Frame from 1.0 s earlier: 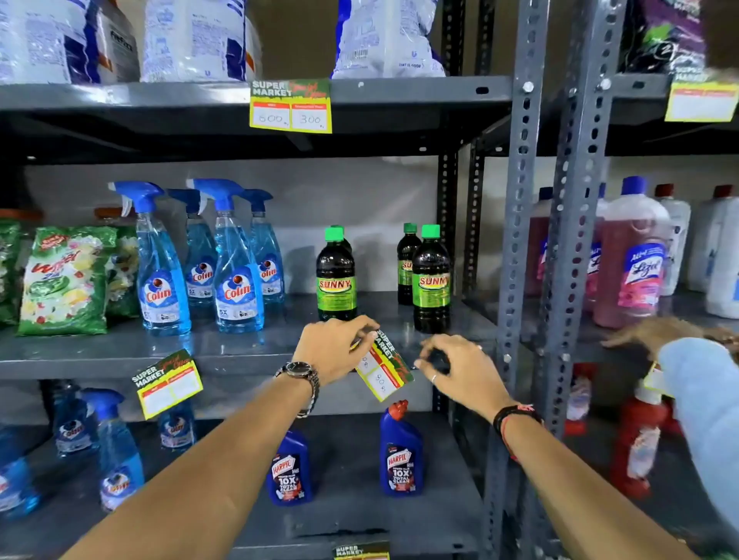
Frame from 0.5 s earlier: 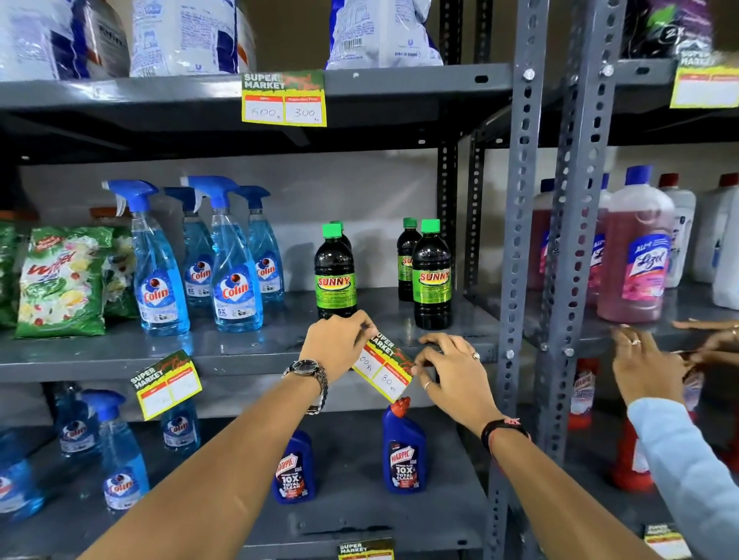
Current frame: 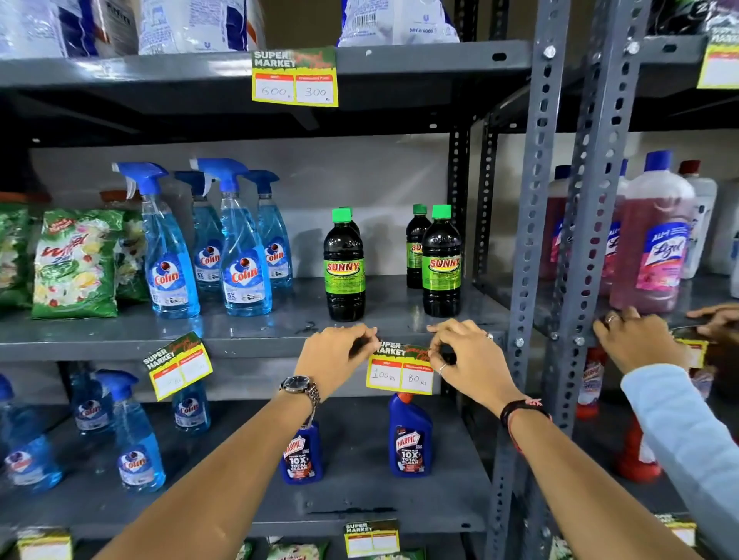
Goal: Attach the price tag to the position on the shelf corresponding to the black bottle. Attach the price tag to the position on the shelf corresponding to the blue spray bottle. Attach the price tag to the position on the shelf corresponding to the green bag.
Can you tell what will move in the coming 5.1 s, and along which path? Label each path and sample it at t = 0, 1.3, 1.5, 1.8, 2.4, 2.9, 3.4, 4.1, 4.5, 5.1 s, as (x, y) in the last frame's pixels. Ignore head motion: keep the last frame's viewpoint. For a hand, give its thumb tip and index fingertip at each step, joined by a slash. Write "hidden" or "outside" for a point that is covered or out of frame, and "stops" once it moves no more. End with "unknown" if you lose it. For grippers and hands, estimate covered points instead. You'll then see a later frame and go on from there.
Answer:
yellow supermarket price tag: (178, 366) (178, 366) (178, 366) (178, 366) (158, 364) (160, 357) (168, 368) (180, 366) (192, 365) (225, 366)
left hand: (376, 341)/(372, 342) (366, 343)/(375, 332) (333, 356)/(333, 336) (197, 332)/(202, 315) (134, 364)/(133, 366) (133, 343)/(126, 348) (138, 351)/(133, 351) (152, 336)/(127, 335) (144, 344)/(129, 338) outside
right hand: (433, 356)/(434, 356) (436, 336)/(427, 324) (455, 339)/(434, 326) (401, 324)/(386, 306) (190, 337)/(193, 331) (194, 331)/(193, 334) (195, 349)/(191, 350) (168, 339)/(195, 332) (206, 341)/(198, 333) (97, 333)/(88, 320)

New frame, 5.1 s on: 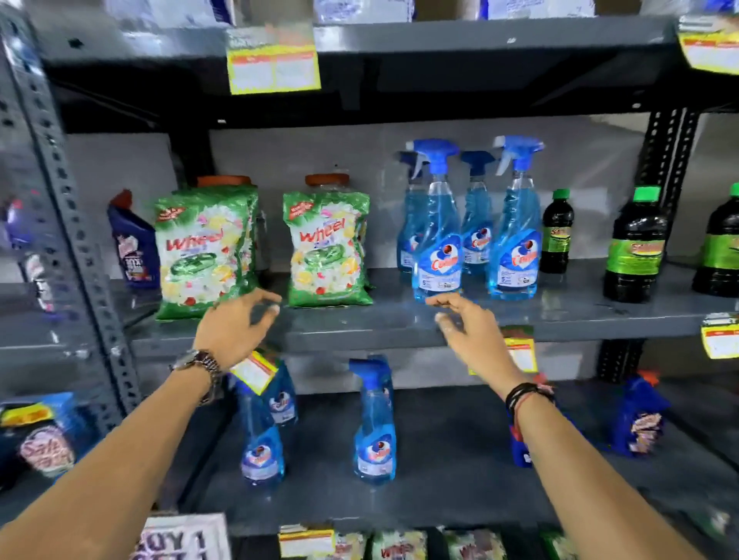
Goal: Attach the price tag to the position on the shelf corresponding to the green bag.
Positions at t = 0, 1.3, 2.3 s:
yellow supermarket price tag: (254, 371) (250, 370) (236, 363)
left hand: (275, 307)/(278, 300) (229, 354)/(226, 353) (230, 334)/(194, 339)
right hand: (442, 317)/(428, 305) (295, 345)/(294, 351) (255, 334)/(287, 325)

